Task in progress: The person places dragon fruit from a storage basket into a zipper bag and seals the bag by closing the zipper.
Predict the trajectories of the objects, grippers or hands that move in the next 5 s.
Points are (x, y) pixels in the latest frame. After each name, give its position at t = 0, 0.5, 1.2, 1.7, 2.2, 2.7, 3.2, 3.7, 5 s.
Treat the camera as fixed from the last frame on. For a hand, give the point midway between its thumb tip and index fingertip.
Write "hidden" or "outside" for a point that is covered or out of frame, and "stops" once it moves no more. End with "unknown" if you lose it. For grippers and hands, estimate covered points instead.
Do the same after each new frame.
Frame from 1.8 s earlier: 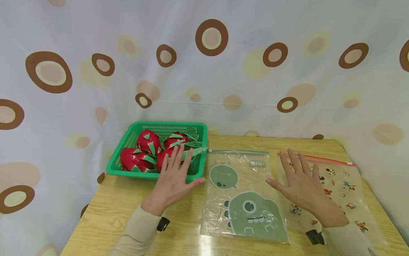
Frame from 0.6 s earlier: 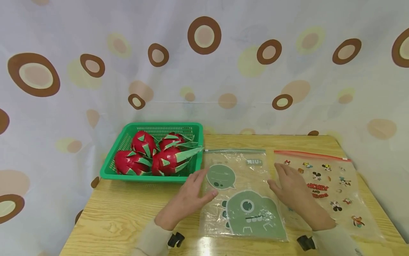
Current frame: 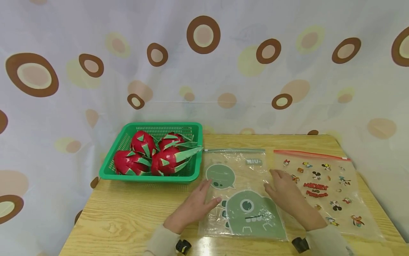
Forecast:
clear zipper bag with green monster print: (240, 192) (240, 192) (240, 192) (241, 199) (244, 200) (253, 195) (263, 186) (269, 179) (253, 157)
left hand: (220, 185) (211, 184) (212, 186) (214, 186) (217, 183) (223, 176) (225, 171) (226, 164) (232, 139)
right hand: (270, 175) (268, 181) (268, 180) (271, 177) (271, 179) (281, 176) (290, 169) (302, 162) (272, 172)

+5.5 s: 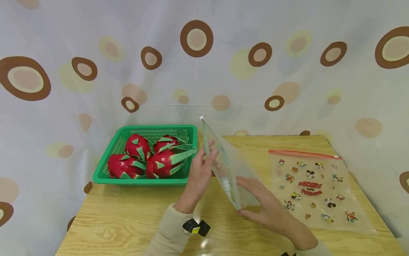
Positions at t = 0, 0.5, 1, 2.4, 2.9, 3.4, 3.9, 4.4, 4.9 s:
left hand: (220, 144) (218, 149) (228, 161) (214, 161) (205, 161) (204, 159) (207, 160) (198, 153) (173, 150)
right hand: (240, 192) (241, 172) (226, 172) (257, 159) (272, 153) (273, 157) (259, 158) (253, 157) (250, 157)

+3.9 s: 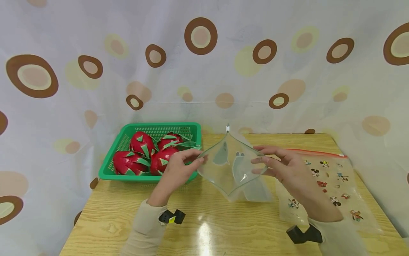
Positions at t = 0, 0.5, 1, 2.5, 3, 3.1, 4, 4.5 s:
red dragon fruit with green leaves: (164, 159) (164, 159) (164, 159) (172, 161) (167, 154) (166, 151) (172, 144) (183, 145)
left hand: (211, 157) (201, 151) (177, 147) (184, 158) (177, 151) (176, 149) (180, 141) (182, 138)
right hand: (262, 156) (256, 155) (254, 154) (254, 158) stops

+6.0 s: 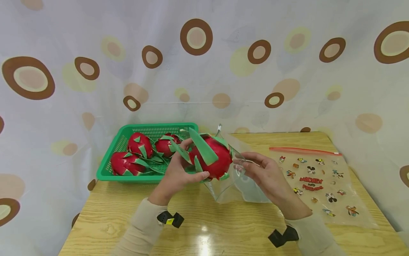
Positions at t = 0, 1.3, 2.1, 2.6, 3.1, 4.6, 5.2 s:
clear zipper bag with green monster print: (236, 173) (235, 171) (236, 175) (231, 176) (225, 174) (223, 163) (221, 163)
red dragon fruit with green leaves: (210, 156) (209, 164) (213, 165) (219, 176) (224, 188) (226, 182) (224, 184)
left hand: (209, 154) (214, 162) (215, 163) (210, 158) (205, 149) (203, 125) (192, 123)
right hand: (244, 158) (242, 158) (244, 157) (247, 156) (259, 148) (270, 134) (264, 139)

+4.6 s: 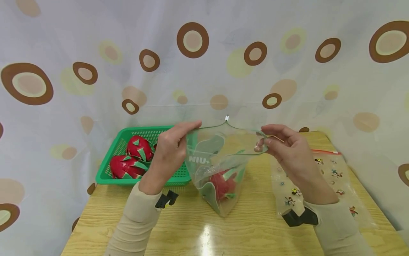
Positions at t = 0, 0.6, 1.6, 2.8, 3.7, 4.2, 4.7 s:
red dragon fruit with green leaves: (167, 146) (167, 146) (170, 147) (172, 148) (169, 144) (167, 138) (164, 131)
left hand: (200, 127) (189, 125) (176, 139) (181, 146) (174, 141) (169, 135) (164, 130)
right hand: (266, 135) (260, 140) (259, 141) (258, 143) stops

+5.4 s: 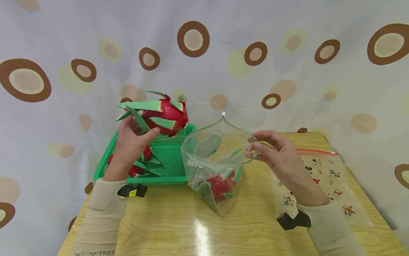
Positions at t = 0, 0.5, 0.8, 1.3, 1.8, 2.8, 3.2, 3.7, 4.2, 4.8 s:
clear zipper bag with green monster print: (217, 164) (216, 164) (216, 163) (217, 169) (218, 172) (220, 173) (220, 170) (219, 170) (217, 168) (220, 165)
red dragon fruit with green leaves: (222, 186) (221, 186) (221, 186) (222, 187) (222, 187) (222, 188) (222, 191) (222, 193) (222, 193) (227, 196)
red dragon fruit with green leaves: (166, 117) (171, 111) (181, 113) (204, 132) (213, 142) (212, 149) (214, 163) (211, 171) (210, 172) (217, 179)
left hand: (161, 118) (162, 113) (168, 113) (194, 132) (207, 141) (214, 147) (207, 144) (200, 143) (197, 132) (197, 133)
right hand: (256, 141) (254, 141) (253, 141) (253, 141) (253, 142) (252, 143) (254, 143) (256, 142) (256, 136) (265, 116)

